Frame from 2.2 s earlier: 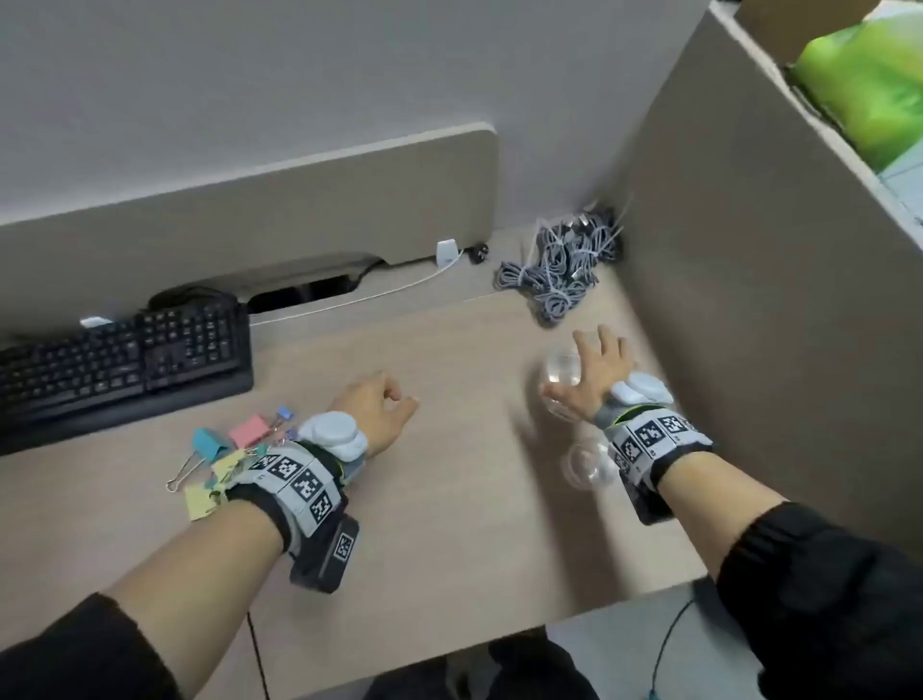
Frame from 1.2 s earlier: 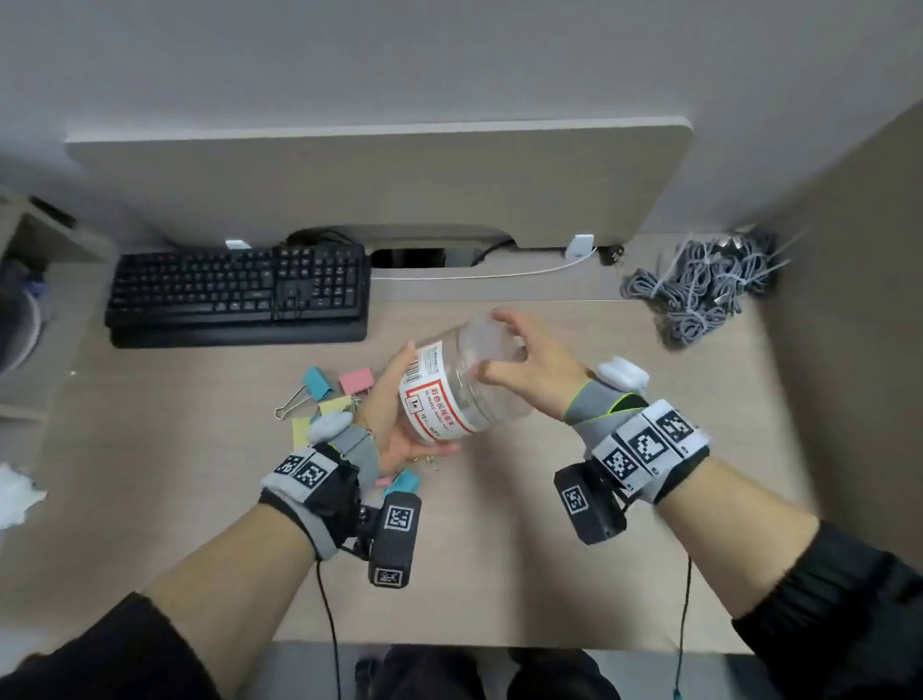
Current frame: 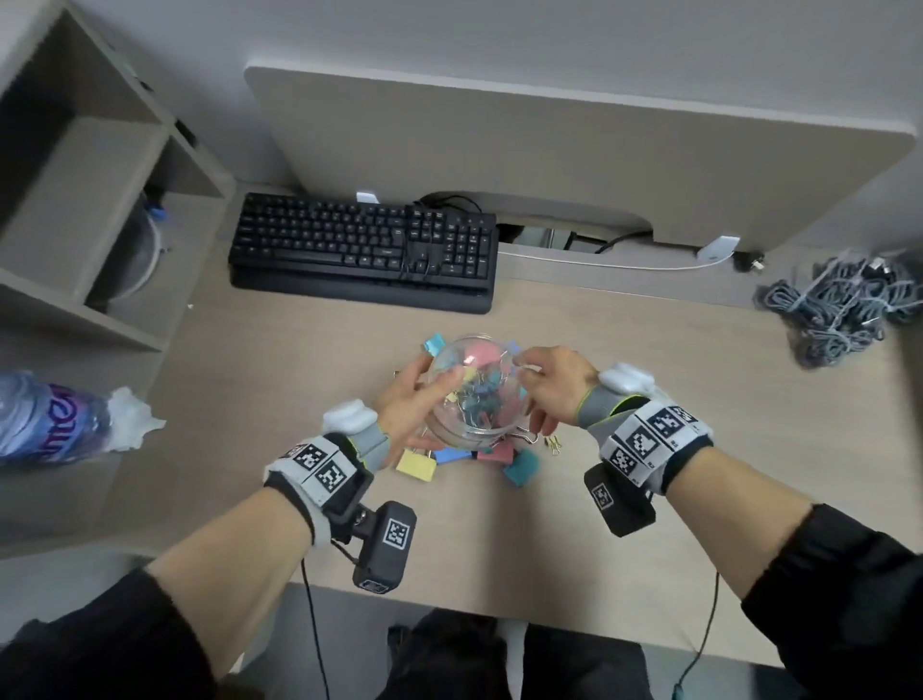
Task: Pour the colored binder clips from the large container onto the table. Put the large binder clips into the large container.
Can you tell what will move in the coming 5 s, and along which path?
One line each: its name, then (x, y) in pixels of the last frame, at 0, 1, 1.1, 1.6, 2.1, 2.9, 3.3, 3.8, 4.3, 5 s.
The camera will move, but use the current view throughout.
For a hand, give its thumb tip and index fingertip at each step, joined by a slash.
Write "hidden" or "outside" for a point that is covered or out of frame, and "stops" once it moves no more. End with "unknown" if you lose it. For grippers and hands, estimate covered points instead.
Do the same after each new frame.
large clear plastic jar: (475, 393) (361, 396) (354, 407) (357, 424) (339, 419) stops
large teal binder clip: hidden (534, 382) (520, 391) (524, 397) (530, 385) (409, 378) (392, 382) (461, 376) (431, 389) (352, 400)
large pink binder clip: hidden (516, 408) (516, 408) hidden hidden (393, 399) (390, 414) stops
large yellow binder clip: (417, 465) (417, 465) (417, 465) (417, 465) (404, 481) (380, 513) (315, 482) (342, 461) (366, 443) (366, 443)
left hand: (461, 363)/(446, 365) (349, 397)/(328, 398) (342, 408)/(320, 407) (354, 411)/(326, 407) (431, 474)/(423, 455) (384, 518)/(366, 486) (327, 492)/(304, 476) (377, 425)/(364, 409) (350, 412)/(336, 421) (312, 439)/(314, 436)
right hand: (526, 372)/(512, 378) (529, 399)/(537, 371) (514, 408)/(509, 380) (508, 420)/(517, 389) (506, 403)/(519, 380) (377, 408)/(393, 390) (356, 416)/(377, 395) (426, 407)/(449, 372) (401, 418)/(419, 385) (401, 404)/(410, 382)

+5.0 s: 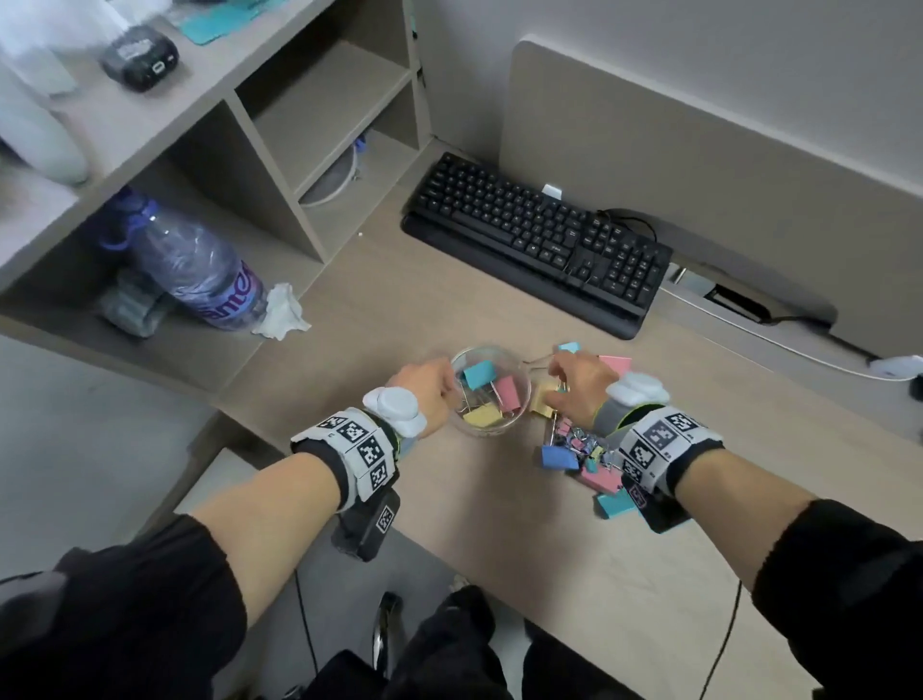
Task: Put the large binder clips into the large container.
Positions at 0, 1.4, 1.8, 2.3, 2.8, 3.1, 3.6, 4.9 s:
large blue binder clip: (558, 458) (584, 434) (520, 395) hidden hidden hidden hidden hidden
large pink binder clip: (600, 478) (619, 443) (594, 427) (595, 437) (614, 454) (616, 456) (615, 432) (511, 391)
large blue binder clip: hidden (604, 459) (604, 459) (604, 459) (604, 459) (604, 459) (604, 459) (613, 428)
left hand: (448, 392)/(450, 390) (571, 414)/(577, 415) (503, 383)/(504, 383) (523, 384)/(528, 381) (601, 407)/(609, 396) (602, 413)/(610, 400) (613, 407)/(609, 405) (490, 386)/(502, 391)
right hand: (539, 393)/(551, 377) (605, 453)/(634, 443) (590, 426)/(626, 431) (601, 440)/(610, 425) (621, 457)/(617, 434) (625, 460)/(625, 442) (620, 433)/(626, 419) (611, 419)/(621, 426)

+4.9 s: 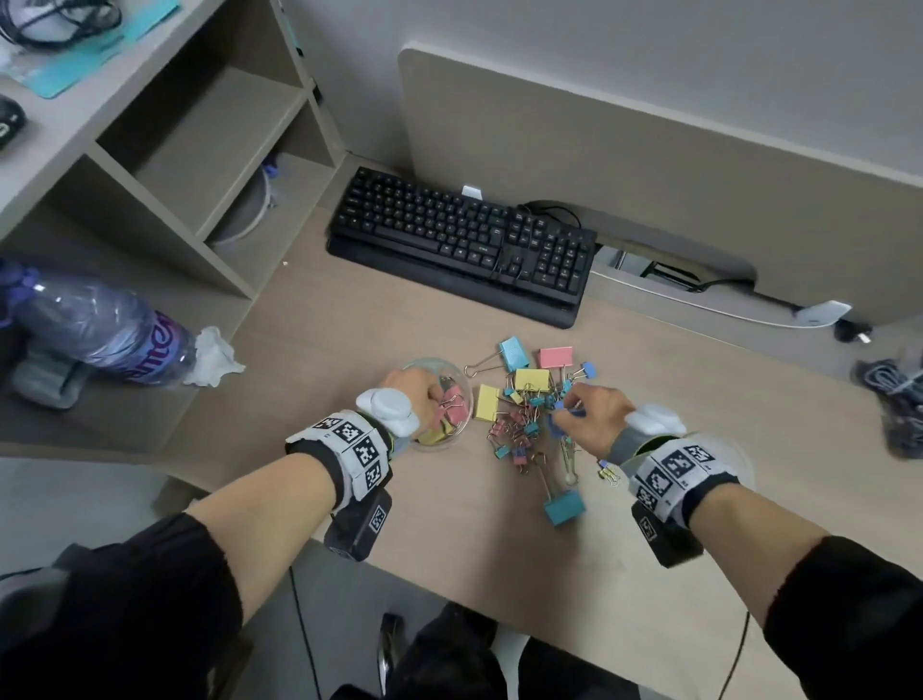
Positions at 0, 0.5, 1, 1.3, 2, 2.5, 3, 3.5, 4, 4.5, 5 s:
large pink binder clip: (451, 403) (426, 416) (426, 416) (426, 416) (426, 416) (426, 416) hidden hidden hidden hidden hidden
large blue binder clip: (560, 420) (557, 406) (582, 426) (580, 418) (538, 385) (433, 385) (456, 402) (459, 407) (433, 420) stops
large teal binder clip: (564, 507) (564, 507) (564, 507) (564, 507) (564, 507) (560, 478) (556, 451) (492, 420) (465, 400) (441, 383) (441, 383)
large pink binder clip: (555, 357) (555, 357) (555, 357) (555, 357) (555, 357) (555, 357) (555, 357) (555, 357) (555, 357) (567, 360) (580, 363)
left hand: (430, 401)/(444, 403) (543, 442)/(542, 434) (570, 459)/(567, 439) (566, 452)/(574, 426) (517, 402)/(524, 383) (417, 393)/(408, 412) (435, 405)/(433, 385) (416, 410)/(422, 407) (387, 411)/(396, 404) (412, 404)/(421, 407) (479, 402)/(483, 379)
right hand: (554, 412)/(566, 417) (571, 389)/(560, 409) (589, 404)/(578, 421) (598, 405)/(587, 410) (566, 479)/(581, 475) (546, 504)/(556, 463) (538, 459)/(557, 429) (471, 432)/(490, 404) (439, 407)/(413, 382) (548, 394)/(541, 367) (551, 389)/(544, 359)

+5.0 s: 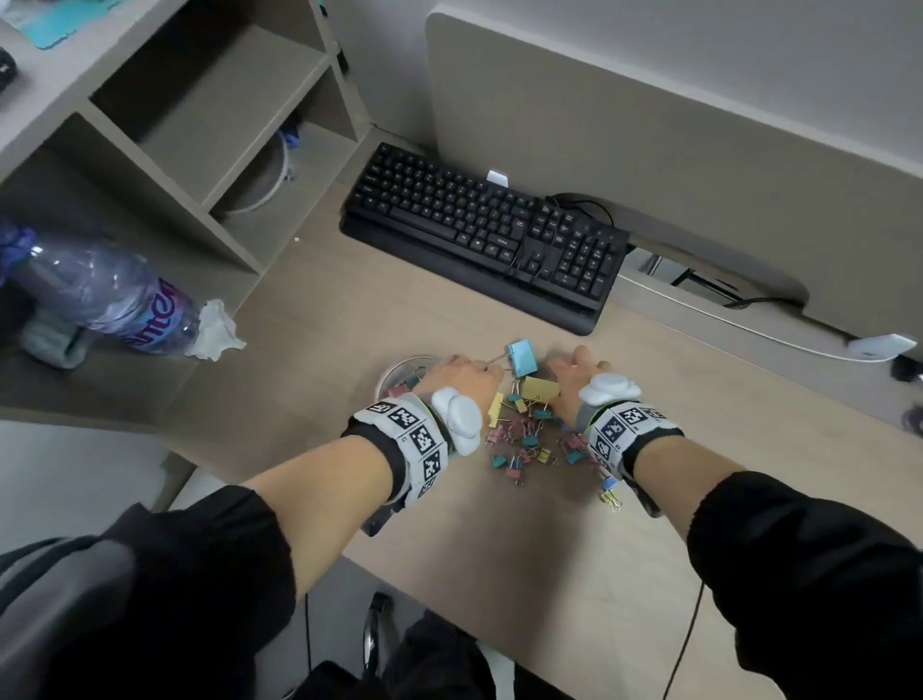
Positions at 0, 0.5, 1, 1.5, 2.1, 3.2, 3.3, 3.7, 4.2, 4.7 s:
large yellow binder clip: (496, 407) (494, 411) (492, 415) (489, 420) (401, 402) hidden hidden hidden (443, 417) (443, 417)
large yellow binder clip: (539, 388) (539, 388) (539, 388) (545, 395) hidden (547, 376) (552, 379) (548, 402) (423, 375) (424, 382)
large pink binder clip: (593, 376) (607, 381) (604, 388) hidden hidden hidden hidden hidden (524, 399) (498, 401)
left hand: (478, 408)/(485, 384) (491, 400)/(487, 393) (502, 417)/(496, 404) (491, 434)/(487, 389) (409, 416)/(388, 386) (521, 422)/(525, 401) (529, 420)/(532, 406) (544, 422)/(528, 416) (406, 406)/(394, 401) (405, 412)/(400, 413)
right hand: (558, 400)/(555, 367) (604, 387)/(604, 377) (605, 390)/(611, 390) (552, 383)/(575, 377) (521, 385)/(551, 393) (543, 378)/(559, 388) (548, 381)/(564, 390) (554, 389)/(581, 396) (517, 389)/(517, 380) (483, 379)/(491, 373)

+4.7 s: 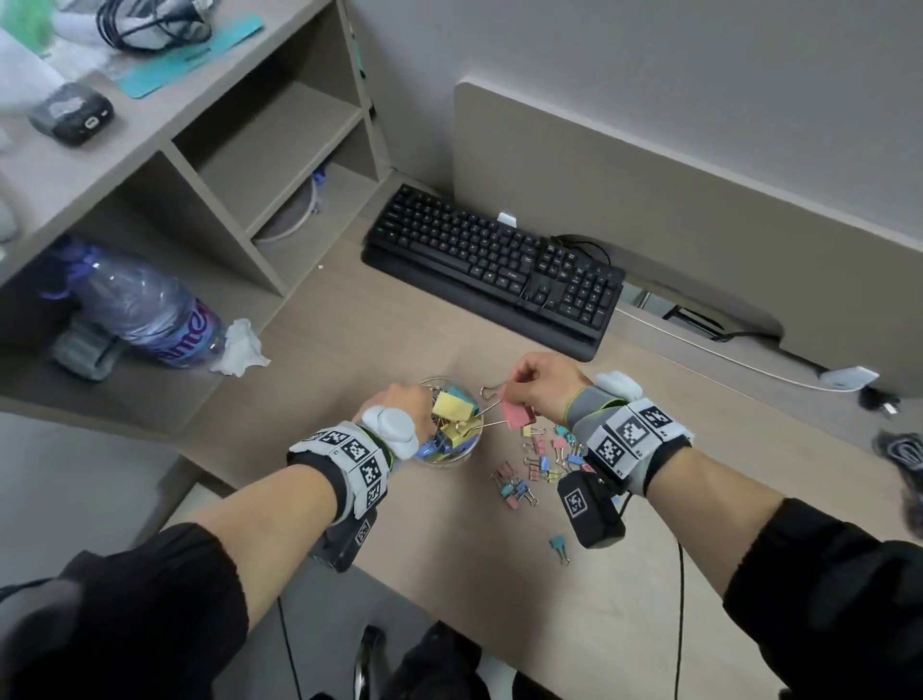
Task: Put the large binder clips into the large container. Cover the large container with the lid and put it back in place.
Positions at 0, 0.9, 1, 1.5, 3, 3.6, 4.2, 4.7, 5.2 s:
large clear plastic jar: (444, 423) (429, 424) (433, 423) (438, 419) (431, 427) (427, 428) (425, 427) (428, 423) (489, 410)
large yellow binder clip: (461, 432) (461, 432) (461, 432) (461, 432) (461, 432) (461, 432) (461, 432) (461, 432) (506, 421)
large yellow binder clip: (451, 407) (451, 407) (451, 407) (451, 407) (451, 407) (451, 407) (451, 407) (451, 407) (503, 394)
large pink binder clip: (516, 414) hidden hidden hidden (418, 442) hidden hidden (416, 440) (466, 421)
large teal binder clip: (529, 379) (529, 379) (529, 379) (522, 382) (457, 381) (450, 408) (426, 396) (423, 397) (478, 380)
left hand: (426, 426)/(420, 427) (437, 440)/(429, 412) (450, 444)/(439, 423) (434, 438)/(430, 423) (421, 414)/(426, 394) (436, 424)/(419, 427) (444, 436)/(408, 397) (406, 415)/(407, 418) (451, 396)/(452, 398)
right hand: (502, 395)/(510, 389) (449, 430)/(446, 429) (455, 433)/(447, 429) (528, 398)/(524, 368) (471, 399)/(441, 349) (467, 410)/(457, 398) (442, 399)/(443, 401) (477, 397)/(468, 394) (618, 445)/(644, 458)

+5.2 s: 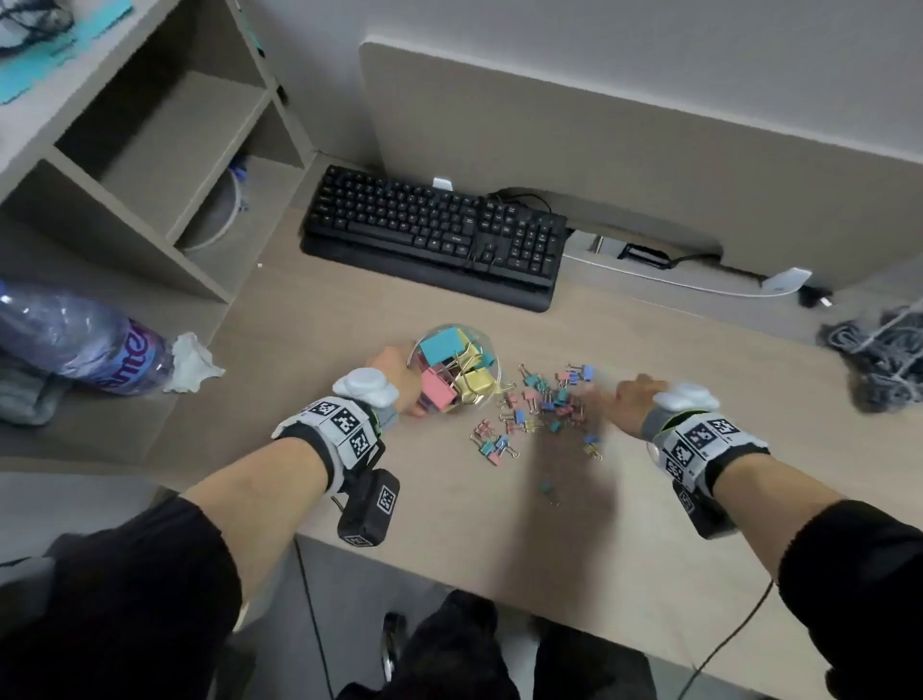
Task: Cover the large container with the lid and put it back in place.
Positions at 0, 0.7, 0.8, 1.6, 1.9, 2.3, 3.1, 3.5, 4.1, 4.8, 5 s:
large clear plastic jar: (454, 369) (646, 417) (656, 418) (705, 434) (698, 428) (702, 412) (759, 387) (799, 411) (888, 452) (903, 465) (903, 465)
round clear lid: hidden (719, 441) (751, 432) (715, 428) (709, 422) (757, 397) (839, 366) (879, 392) (915, 445) outside outside
small clear plastic jar: hidden hidden hidden hidden hidden hidden (892, 588) (892, 588) (892, 588) (844, 563) (766, 511)
large yellow binder clip: (477, 382) (656, 434) (666, 434) hidden hidden hidden hidden hidden hidden hidden hidden
large yellow binder clip: (467, 354) (710, 411) (721, 411) hidden hidden hidden hidden hidden hidden hidden hidden
large pink binder clip: (437, 388) (621, 432) (631, 432) (684, 442) (675, 438) (707, 406) hidden hidden hidden (899, 474) (899, 474)
large teal binder clip: (441, 346) (637, 389) (647, 391) (709, 403) (704, 400) (733, 376) (809, 349) (853, 385) (906, 429) (911, 436) (911, 436)
left hand: (417, 366)/(419, 369) (615, 403)/(621, 385) (628, 409)/(631, 401) (625, 432)/(638, 412) (630, 427)/(649, 421) (666, 362)/(670, 400) (707, 323)/(757, 375) (759, 353)/(791, 396) (805, 433)/(797, 441) (766, 503)/(755, 486) (744, 544)/(739, 465)
right hand: (586, 383)/(614, 392) (684, 465)/(717, 428) (716, 461)/(756, 408) (680, 466)/(696, 387) (674, 472)/(691, 387) (713, 437)/(745, 343) (774, 396)/(816, 313) (831, 397)/(830, 342) (848, 456)/(908, 411) (844, 544)/(855, 545) (774, 503)/(790, 485)

